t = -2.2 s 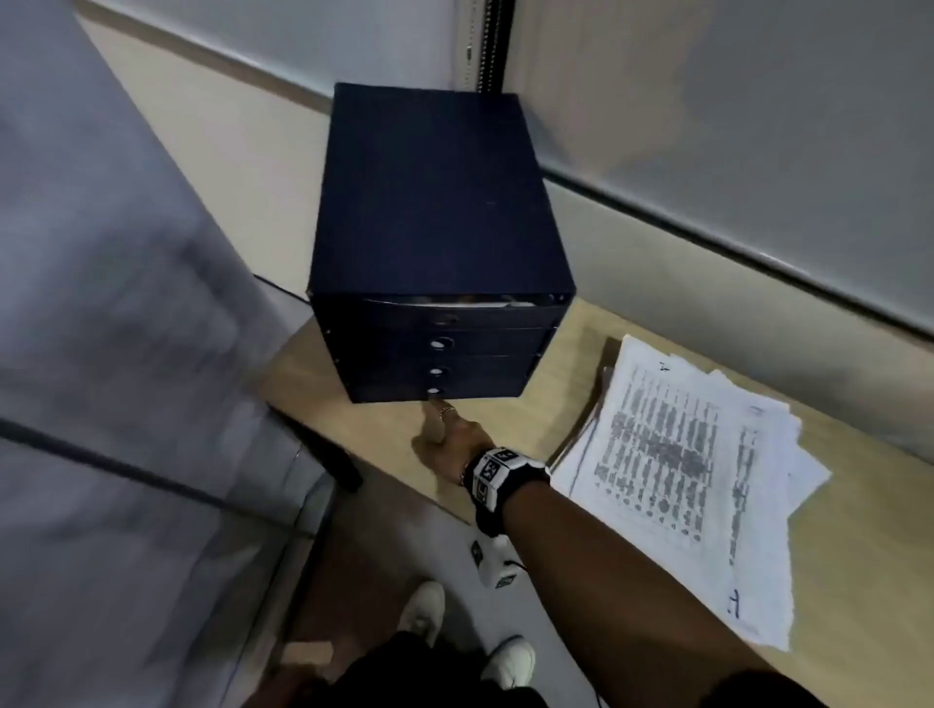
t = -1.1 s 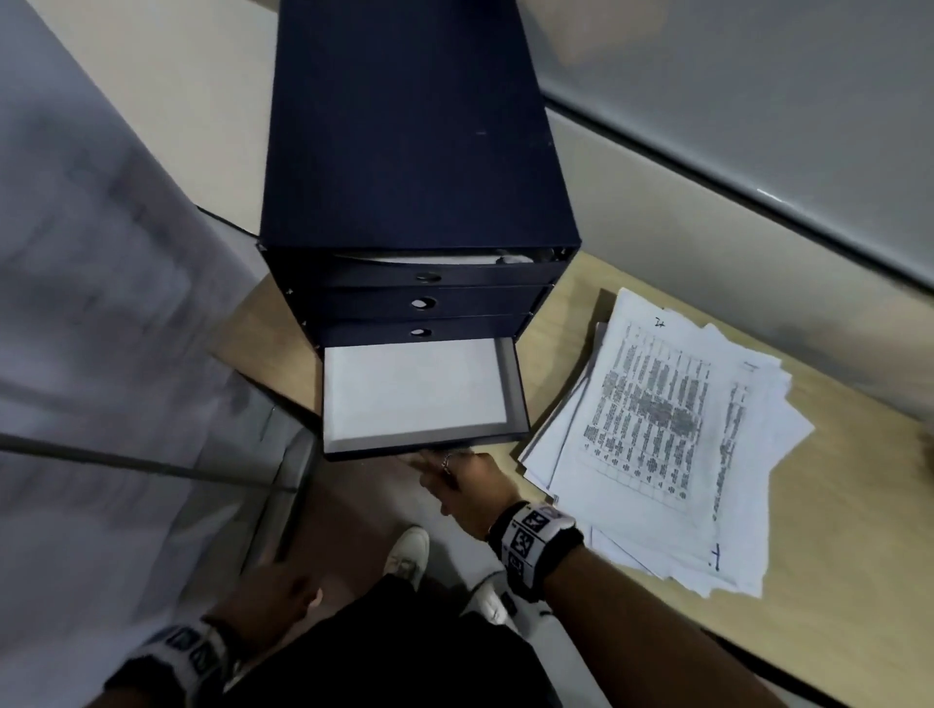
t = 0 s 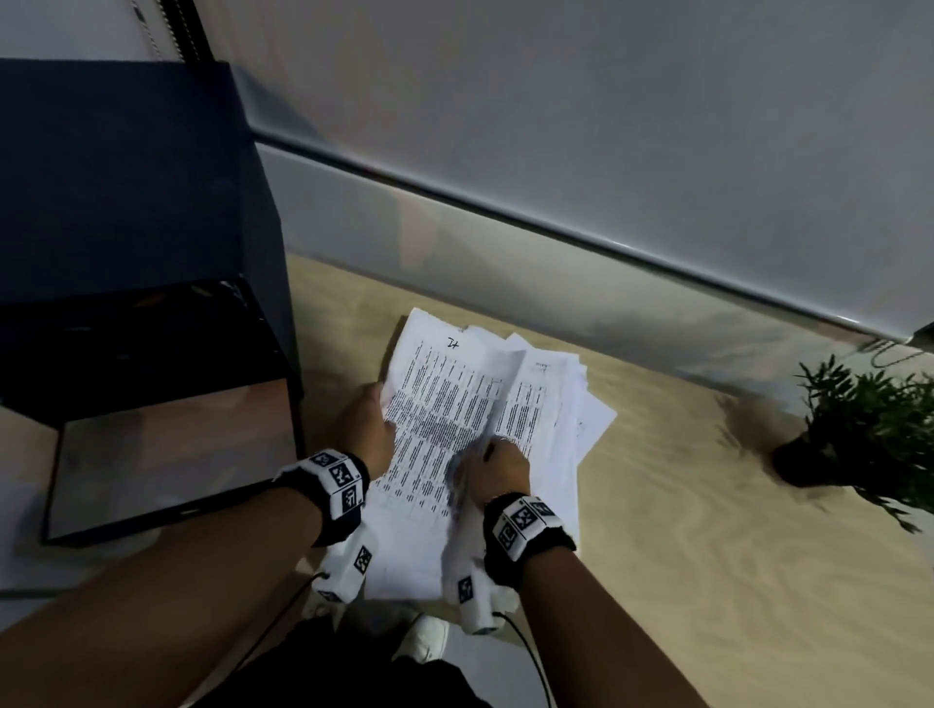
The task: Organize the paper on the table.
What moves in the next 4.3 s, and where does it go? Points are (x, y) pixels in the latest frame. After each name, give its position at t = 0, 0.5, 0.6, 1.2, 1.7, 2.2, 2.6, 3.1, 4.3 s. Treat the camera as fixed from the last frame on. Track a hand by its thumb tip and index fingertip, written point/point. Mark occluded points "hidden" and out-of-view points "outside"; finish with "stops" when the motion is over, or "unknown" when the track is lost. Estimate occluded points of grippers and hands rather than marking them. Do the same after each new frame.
stack of printed papers: (460, 445) (451, 446) (444, 448) (417, 395) (413, 390) (498, 399) (475, 422) (446, 442) (447, 290)
left hand: (388, 418)/(382, 387) (399, 422)/(375, 407) (396, 425)/(377, 410) (347, 345)/(342, 328) (353, 350)/(342, 339) (364, 392)/(350, 384) (373, 386)/(371, 407) (393, 409)/(369, 387) (374, 283)/(353, 305)
right hand: (477, 451)/(478, 452) (511, 444)/(502, 454) (522, 447)/(517, 452) (485, 454)/(555, 450) (512, 462)/(523, 456) (665, 347)/(663, 336) (565, 414)/(564, 406) (504, 455)/(528, 415) (551, 515)/(617, 486)

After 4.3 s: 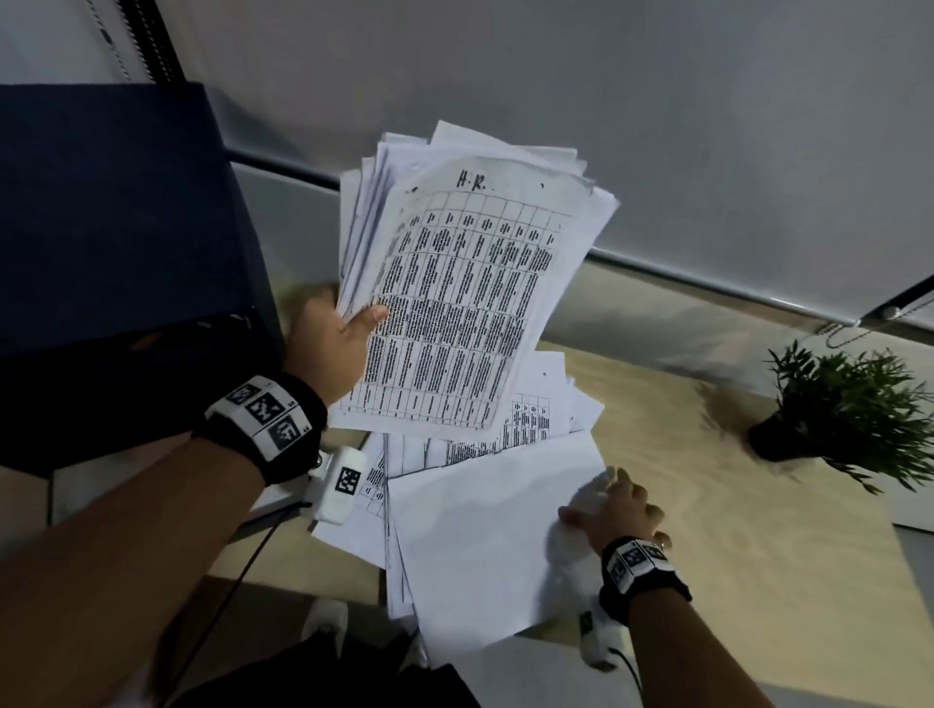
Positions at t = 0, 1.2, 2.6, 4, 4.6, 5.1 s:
stack of printed papers: (455, 307) (420, 304) (453, 423) (463, 465) (444, 446) (488, 319)
left hand: (382, 304)/(362, 327) (356, 317)/(320, 363) (383, 393)/(357, 403) (381, 395)/(364, 421) (404, 407)/(394, 392) (416, 328)/(394, 311)
right hand: (559, 512)/(616, 477) (497, 468)/(562, 435) (595, 445)/(607, 426) (556, 441)/(543, 427) (489, 447)/(554, 420) (556, 347)/(571, 331)

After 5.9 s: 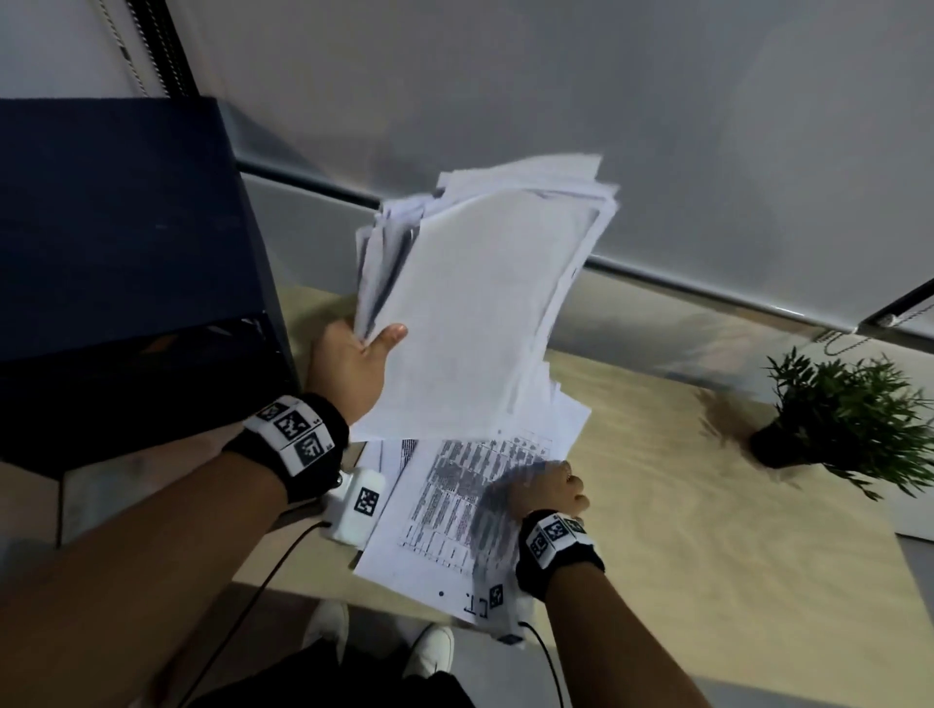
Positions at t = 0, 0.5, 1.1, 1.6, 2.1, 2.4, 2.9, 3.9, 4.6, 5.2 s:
stack of printed papers: (467, 307) (430, 284) (421, 301) (471, 444) (511, 429) (481, 447) (470, 458) (487, 367) (459, 297) (447, 293)
left hand: (400, 322)/(366, 358) (367, 300)/(344, 325) (368, 315)/(345, 331) (399, 418)/(359, 416) (399, 439)/(370, 439) (377, 394)/(378, 426) (401, 424)/(365, 411) (448, 353)/(434, 316) (398, 302)/(354, 341) (393, 295)/(346, 331)
right hand: (511, 473)/(559, 469) (476, 472)/(547, 435) (520, 452)/(534, 454) (622, 430)/(633, 417) (658, 321)/(670, 332) (547, 420)/(561, 397) (485, 441)/(503, 422) (530, 359)/(556, 340) (528, 489)/(568, 461) (475, 484)/(547, 487)

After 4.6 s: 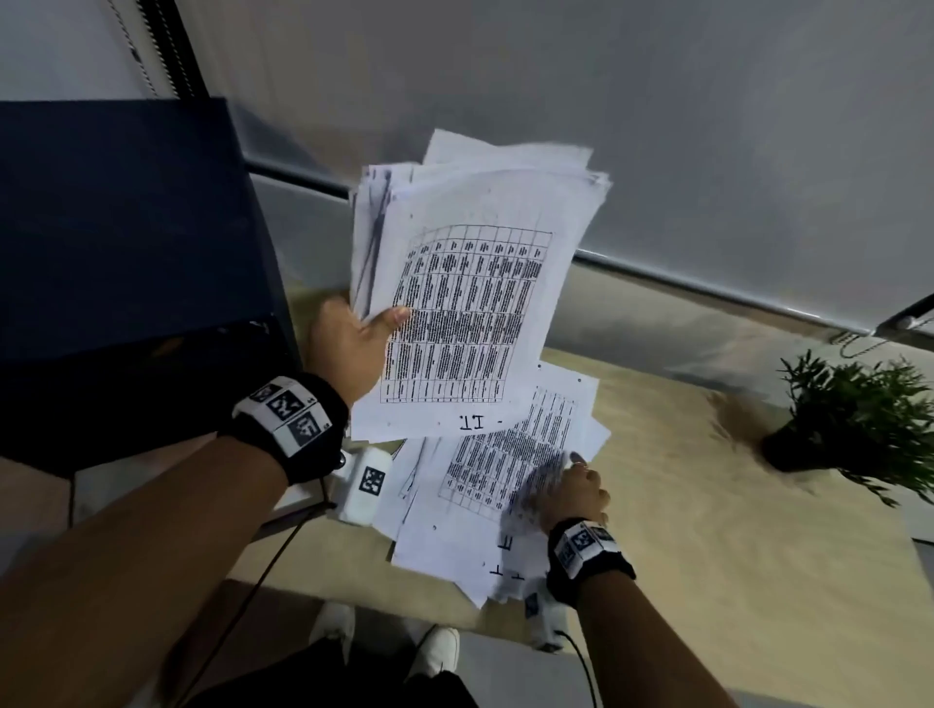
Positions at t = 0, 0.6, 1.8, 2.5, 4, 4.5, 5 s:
stack of printed papers: (467, 299) (454, 295) (485, 466) (434, 289) (465, 456) (513, 365) (507, 367)
left hand: (405, 304)/(361, 343) (400, 296)/(353, 333) (441, 421)/(406, 449) (382, 294)/(374, 260) (420, 420)/(376, 425) (451, 363)/(431, 334) (450, 344)/(421, 305)
right hand: (535, 492)/(575, 464) (482, 486)/(555, 489) (532, 477)/(542, 475) (505, 471)/(560, 484) (528, 456)/(533, 435) (560, 381)/(578, 383) (552, 374)/(582, 347)

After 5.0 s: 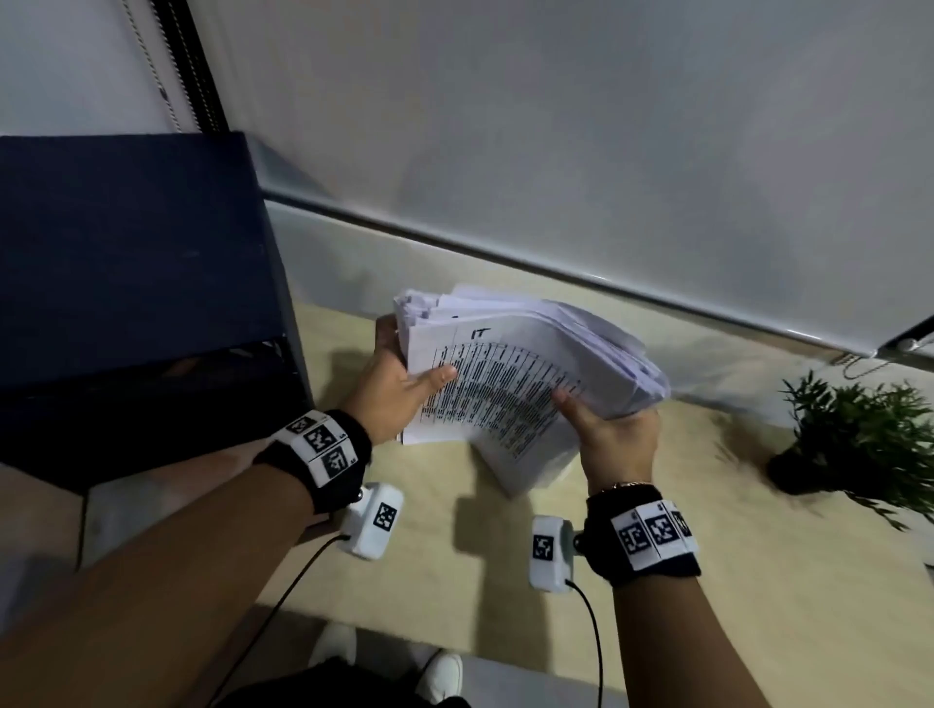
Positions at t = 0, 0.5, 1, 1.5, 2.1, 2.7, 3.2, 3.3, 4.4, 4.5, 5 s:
left hand: (455, 364)/(428, 326) (423, 309)/(422, 297) (463, 271)/(456, 262) (437, 259)/(444, 268) (488, 311)/(446, 249) (489, 379)/(480, 335) (491, 366)/(477, 329) (486, 357)/(471, 325) (466, 275)/(465, 287) (461, 284)/(470, 281) (461, 284)/(475, 283)
right hand: (555, 394)/(584, 368) (589, 364)/(636, 329) (605, 329)/(607, 335) (627, 355)/(624, 348) (592, 360)/(620, 344) (610, 352)/(629, 344) (640, 346)/(678, 333) (607, 371)/(672, 347) (573, 395)/(614, 371) (577, 393)/(639, 353) (599, 380)/(623, 355)

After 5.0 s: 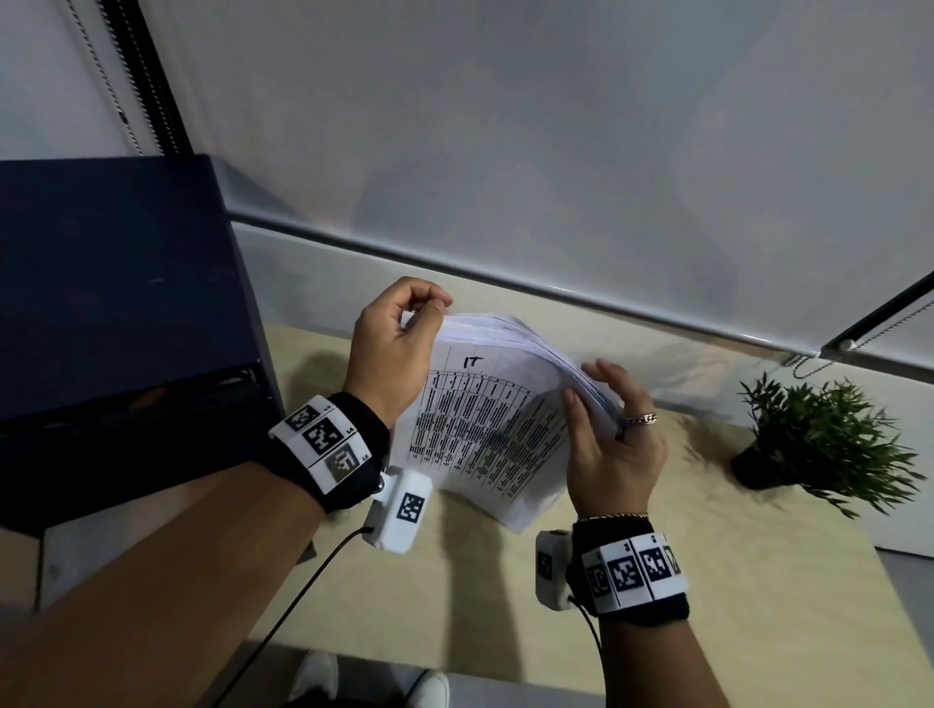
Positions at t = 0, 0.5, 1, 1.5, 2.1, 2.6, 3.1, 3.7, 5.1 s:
stack of printed papers: (490, 420) (491, 419) (485, 424) (494, 384) (500, 385) (489, 342) (451, 470) (494, 393) (491, 392)
left hand: (434, 304)/(448, 304) (468, 358)/(433, 290) (463, 392)/(439, 353) (478, 323)/(484, 294) (412, 336)/(405, 312) (400, 330)/(398, 318) (386, 478)/(362, 478) (440, 341)/(419, 341) (428, 289)/(430, 274)
right hand: (571, 393)/(592, 369) (572, 395)/(622, 365) (542, 417)/(567, 391) (546, 349)/(598, 305) (589, 398)/(603, 426) (538, 421)/(500, 437) (509, 494)/(517, 503) (571, 415)/(570, 406) (594, 351)/(598, 343)

